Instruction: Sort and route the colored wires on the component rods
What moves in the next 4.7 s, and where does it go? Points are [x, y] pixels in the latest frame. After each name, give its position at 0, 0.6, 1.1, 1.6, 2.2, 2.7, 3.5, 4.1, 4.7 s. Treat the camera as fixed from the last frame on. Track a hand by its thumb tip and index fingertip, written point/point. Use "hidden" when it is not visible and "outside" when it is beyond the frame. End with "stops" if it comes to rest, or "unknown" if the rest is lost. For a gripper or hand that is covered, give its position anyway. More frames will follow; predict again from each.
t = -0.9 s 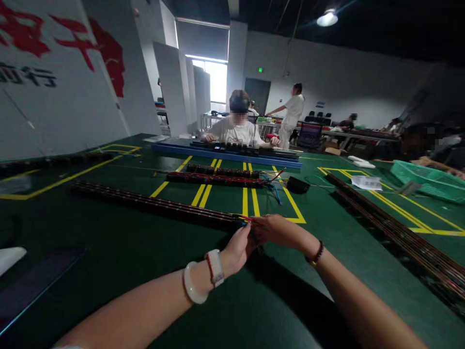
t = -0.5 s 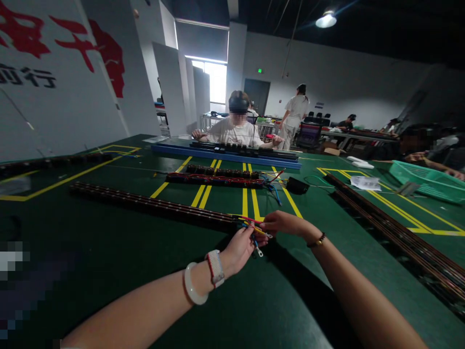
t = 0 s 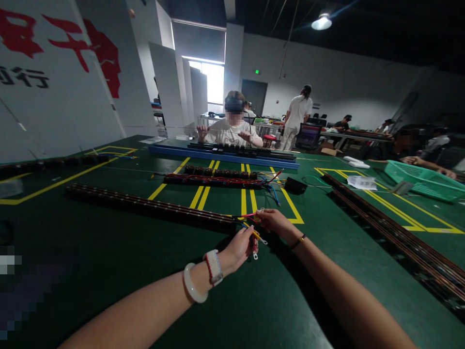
left hand: [254, 228]/[255, 232] [254, 226]/[258, 231] [253, 227]/[257, 234] [253, 227]/[256, 231] [257, 227]/[255, 237] [250, 240]/[244, 245] [254, 238]/[249, 251] [252, 241]/[248, 252] [255, 233]/[255, 246]
right hand: [254, 212]/[256, 217] [258, 239]/[271, 251] [252, 204]/[259, 213] [226, 198]/[233, 203] [262, 212]/[267, 224] [259, 215]/[265, 224] [249, 225]/[235, 210] [257, 211]/[256, 198] [259, 232]/[258, 224]

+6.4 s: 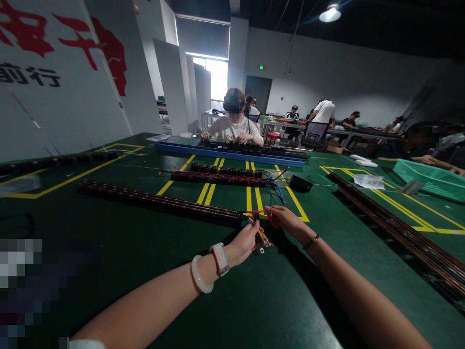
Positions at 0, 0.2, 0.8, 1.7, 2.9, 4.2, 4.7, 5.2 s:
left hand: [259, 223]/[262, 229] [258, 223]/[261, 230] [261, 224]/[264, 228] [263, 225]/[266, 229] [255, 226]/[255, 235] [259, 228]/[267, 230] [258, 223]/[265, 225] [261, 221]/[263, 229]
right hand: [265, 208]/[269, 217] [260, 199]/[266, 208] [266, 220]/[277, 242] [238, 198]/[244, 203] [262, 209]/[256, 200] [265, 224]/[266, 221] [261, 226]/[260, 228] [258, 236]/[256, 234]

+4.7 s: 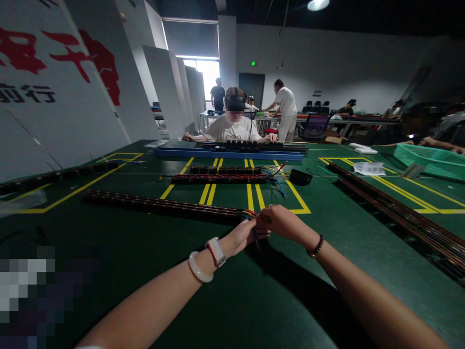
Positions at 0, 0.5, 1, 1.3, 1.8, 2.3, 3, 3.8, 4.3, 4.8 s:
left hand: [260, 219]/[267, 219] [262, 216]/[265, 224] [265, 219]/[266, 224] [265, 219]/[269, 224] [263, 220]/[267, 222] [261, 221]/[264, 225] [261, 219]/[262, 225] [259, 218]/[260, 225] [257, 219]/[260, 224] [260, 227]/[255, 237]
right hand: [263, 221]/[262, 223] [261, 230]/[259, 230] [264, 229]/[269, 226] [266, 222]/[269, 223] [263, 226]/[270, 229] [263, 209]/[272, 217] [259, 193]/[269, 205] [254, 202]/[260, 211] [258, 186]/[263, 199] [266, 201]/[264, 200]

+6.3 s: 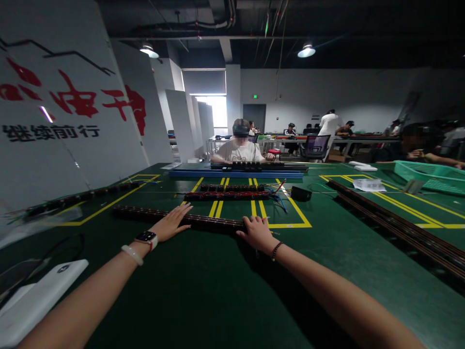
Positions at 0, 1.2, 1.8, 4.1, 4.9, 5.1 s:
dark component rod with short red, yellow and blue wires: [185, 219] [219, 201] [215, 200] [223, 199] stops
dark component rod with long red, green and blue wires: [396, 236] [396, 236] [424, 249] [194, 223] [183, 224] [185, 224]
left hand: [189, 227]/[192, 208] [215, 202]/[215, 191] [202, 195]/[204, 185] [205, 246]/[219, 249] [279, 268]/[279, 269] [276, 251]/[276, 256]
right hand: [237, 233]/[244, 222] [276, 198]/[279, 192] [411, 240]/[431, 248] [187, 224]/[190, 226] [258, 236]/[254, 226] [262, 235]/[261, 223]

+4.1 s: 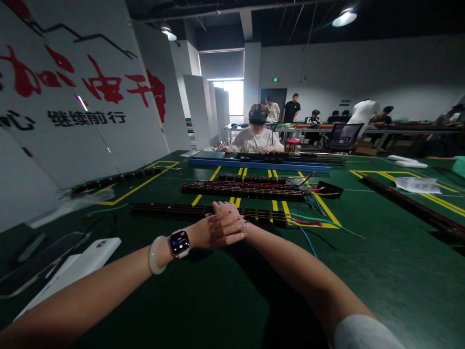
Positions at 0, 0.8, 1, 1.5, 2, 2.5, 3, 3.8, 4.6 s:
dark component rod with long red, green and blue wires: [214, 212] [205, 215] [206, 215] [206, 216] [206, 216] [202, 215] stops
left hand: [226, 238]/[241, 242] [310, 273]/[309, 273] [304, 253]/[303, 257] [300, 241]/[305, 249] [302, 240]/[306, 245] [297, 237]/[302, 240] [291, 236]/[296, 239] [290, 238]/[293, 242] [287, 241]/[294, 244]
right hand: [207, 212]/[210, 214] [282, 233]/[276, 221] [285, 232]/[284, 218] [294, 224]/[287, 212] [313, 241]/[311, 237] [299, 245]/[303, 246] [299, 236]/[301, 241] [297, 223]/[300, 224] [305, 242]/[296, 238]

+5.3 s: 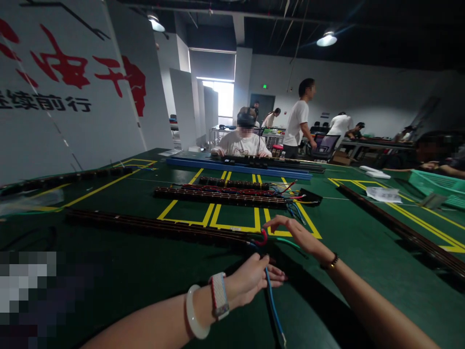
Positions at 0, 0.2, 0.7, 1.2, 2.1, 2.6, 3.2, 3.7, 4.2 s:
left hand: [269, 255]/[273, 260] [268, 256]/[272, 263] [267, 259]/[258, 273] [270, 258]/[265, 273] [271, 253]/[271, 266] [273, 251]/[281, 262] [272, 252]/[277, 253] [268, 250]/[272, 251] [265, 251]/[268, 258]
right hand: [283, 223]/[265, 227] [279, 237]/[275, 233] [277, 240]/[275, 241] [276, 235]/[266, 249] [280, 265]/[286, 261] [276, 266]/[284, 272] [269, 257]/[284, 265] [279, 253]/[286, 263] [278, 235]/[286, 237]

